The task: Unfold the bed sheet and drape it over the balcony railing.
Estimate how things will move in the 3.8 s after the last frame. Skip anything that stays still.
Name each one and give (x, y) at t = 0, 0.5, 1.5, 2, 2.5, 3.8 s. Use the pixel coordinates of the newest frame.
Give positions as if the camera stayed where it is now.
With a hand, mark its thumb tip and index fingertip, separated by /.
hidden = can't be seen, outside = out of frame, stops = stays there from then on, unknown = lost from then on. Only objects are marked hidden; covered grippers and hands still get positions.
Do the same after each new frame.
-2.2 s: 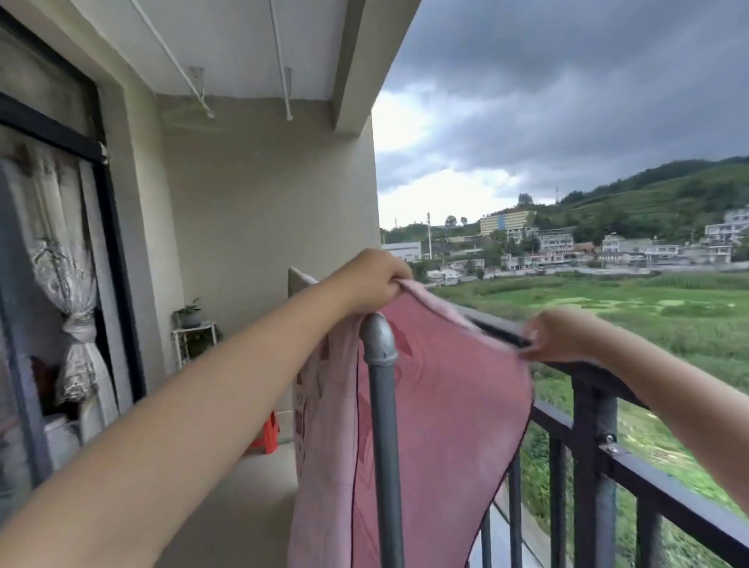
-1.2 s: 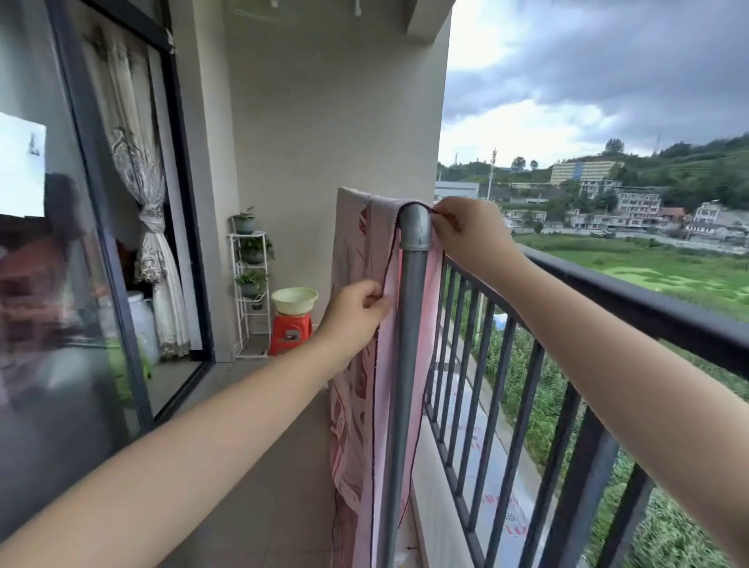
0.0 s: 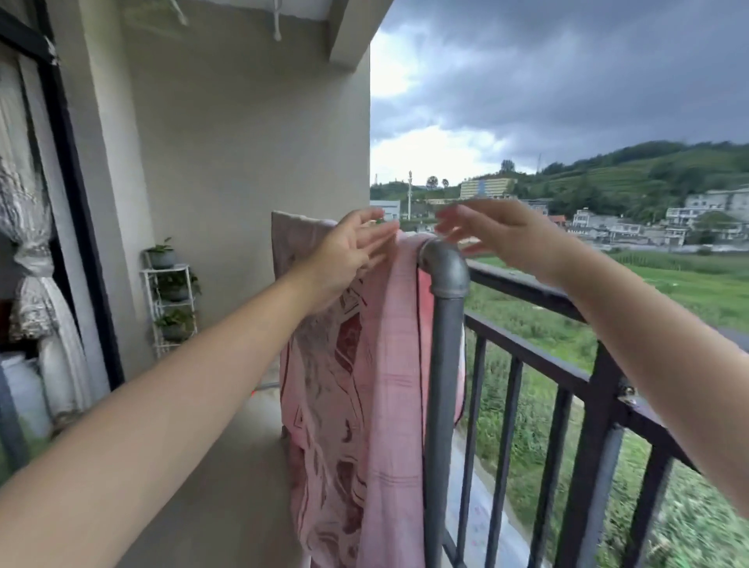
pink floral bed sheet: (357, 386) (357, 386) (357, 386) (357, 386) (288, 246) (280, 211)
left hand: (363, 268)/(382, 216) (270, 294)/(284, 280) (207, 296)/(205, 292) (231, 266)/(230, 263) (263, 246)/(264, 248) (276, 183)/(280, 184)
right hand: (446, 219)/(427, 224) (320, 258)/(336, 257) (220, 293)/(228, 287) (241, 262)/(249, 258) (267, 248)/(273, 245) (278, 189)/(280, 184)

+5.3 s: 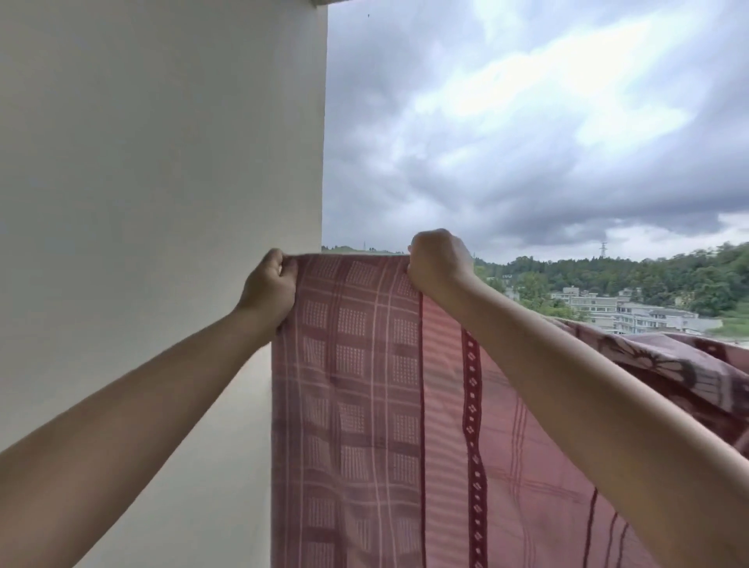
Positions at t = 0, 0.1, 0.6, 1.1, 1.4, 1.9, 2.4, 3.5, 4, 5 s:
pink floral bed sheet: (480, 422) (460, 406) (496, 480) (479, 508) (457, 477) outside outside outside outside outside
left hand: (289, 258)/(295, 274) (286, 234)/(286, 250) (309, 354)/(309, 362) (267, 417)/(277, 376) (267, 305)/(270, 296) (278, 375)/(269, 383) (276, 478)/(261, 428) outside unknown
right hand: (428, 253)/(420, 256) (414, 249)/(408, 248) (374, 356)/(389, 363) (395, 354)/(405, 364) (410, 295)/(422, 306) (418, 361)/(446, 374) (517, 503)/(511, 447) unknown

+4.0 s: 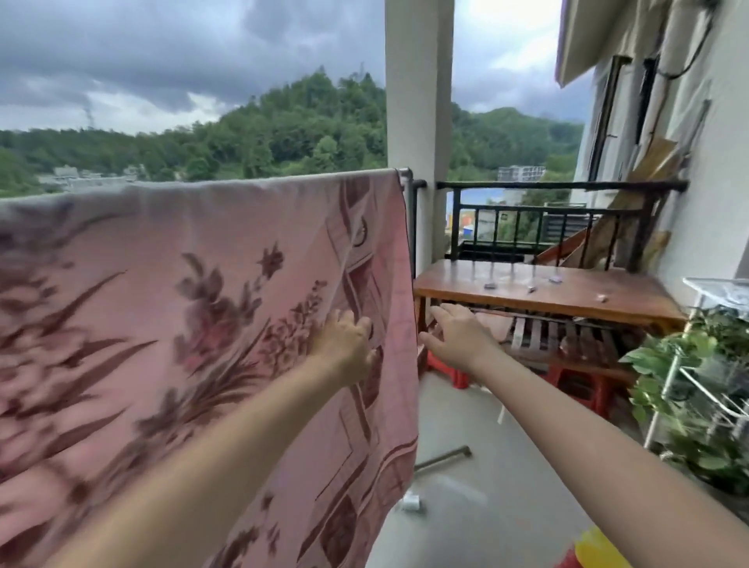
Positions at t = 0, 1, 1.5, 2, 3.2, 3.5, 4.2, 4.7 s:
pink floral bed sheet: (222, 351) (354, 231) (341, 234) (383, 240) (404, 255) (401, 248) (409, 254) (394, 247)
left hand: (375, 347)/(361, 323) (387, 169)/(372, 175) (391, 167)/(386, 169) (400, 173)/(406, 177) (422, 175)/(420, 175) (420, 171)/(418, 172) (422, 199)/(427, 199) (404, 240)/(398, 245)
right hand: (420, 331)/(429, 313) (394, 167)/(386, 171) (383, 169)/(389, 171) (389, 162)/(399, 166) (395, 167)/(392, 167) (394, 160)/(387, 162) (396, 180)/(388, 189) (386, 239)/(377, 236)

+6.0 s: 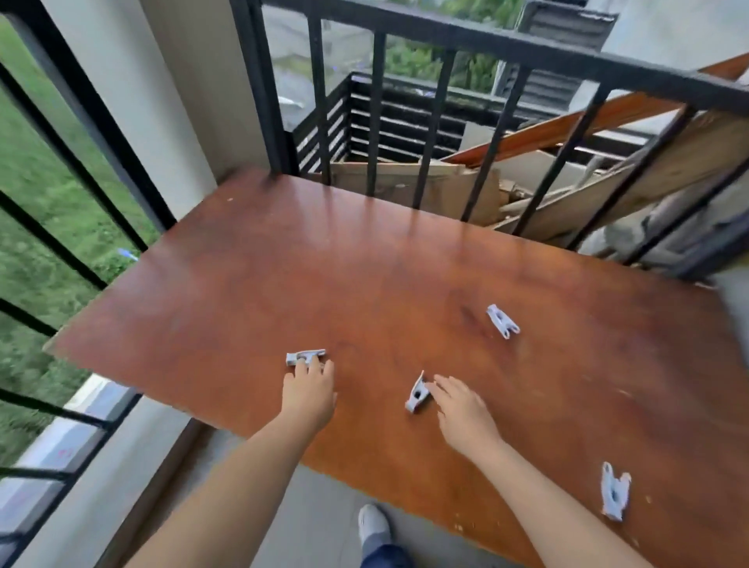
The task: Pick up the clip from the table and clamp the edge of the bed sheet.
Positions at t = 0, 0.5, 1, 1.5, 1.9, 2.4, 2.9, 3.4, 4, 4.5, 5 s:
pale gray plastic clip: (418, 394) (381, 371) (211, 426) hidden hidden hidden hidden hidden hidden hidden hidden
pale gray plastic clip: (305, 356) (237, 408) (141, 481) hidden hidden hidden hidden hidden hidden hidden hidden
left hand: (337, 387)/(327, 360) (308, 377)/(310, 369) (144, 467)/(121, 438) unknown
right hand: (444, 402)/(427, 371) (388, 371)/(381, 358) (211, 432)/(223, 411) unknown

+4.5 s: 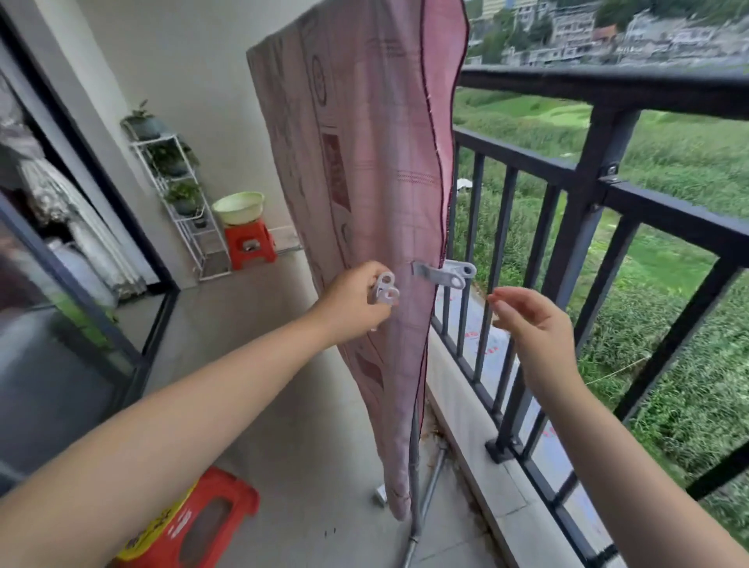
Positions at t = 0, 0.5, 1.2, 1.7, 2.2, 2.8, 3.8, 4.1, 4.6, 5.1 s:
pink floral bed sheet: (357, 211) (357, 211) (376, 197) (375, 175) (373, 156) (374, 182) (389, 227) (396, 218) (438, 223) (438, 223)
pale gray plastic clip: (383, 289) (411, 348) (505, 398) (442, 436) (418, 426) (429, 449) (447, 417) (436, 417) hidden hidden
left hand: (395, 304)/(400, 287) (413, 346)/(418, 342) (413, 362)/(403, 381) (418, 364)/(405, 366) (418, 347)/(404, 359) (428, 377)/(414, 388) (413, 389)/(415, 389) (424, 389)/(413, 394) outside unknown
right hand: (493, 302)/(489, 291) (457, 327)/(446, 314) (521, 384)/(515, 368) (418, 403)/(422, 375) (419, 388)/(413, 396) (433, 411)/(429, 413) (445, 424)/(453, 414) (432, 431)/(461, 411) outside unknown

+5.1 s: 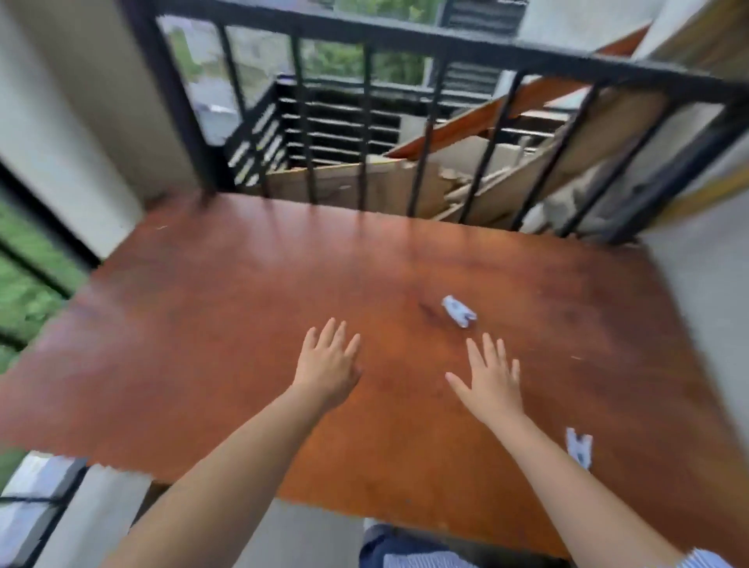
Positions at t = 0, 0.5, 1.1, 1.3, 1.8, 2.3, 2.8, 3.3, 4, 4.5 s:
pale gray plastic clip: (459, 312) (462, 301) (451, 325) (388, 360) hidden hidden hidden hidden hidden hidden
pale gray plastic clip: (578, 449) (578, 449) (496, 340) (437, 345) outside hidden hidden hidden hidden hidden
left hand: (364, 361)/(359, 326) (457, 324)/(477, 304) (441, 328)/(451, 311) (388, 366)/(380, 350) unknown
right hand: (447, 368)/(470, 335) (554, 430)/(586, 418) (507, 345)/(499, 329) (451, 345)/(431, 325) outside unknown

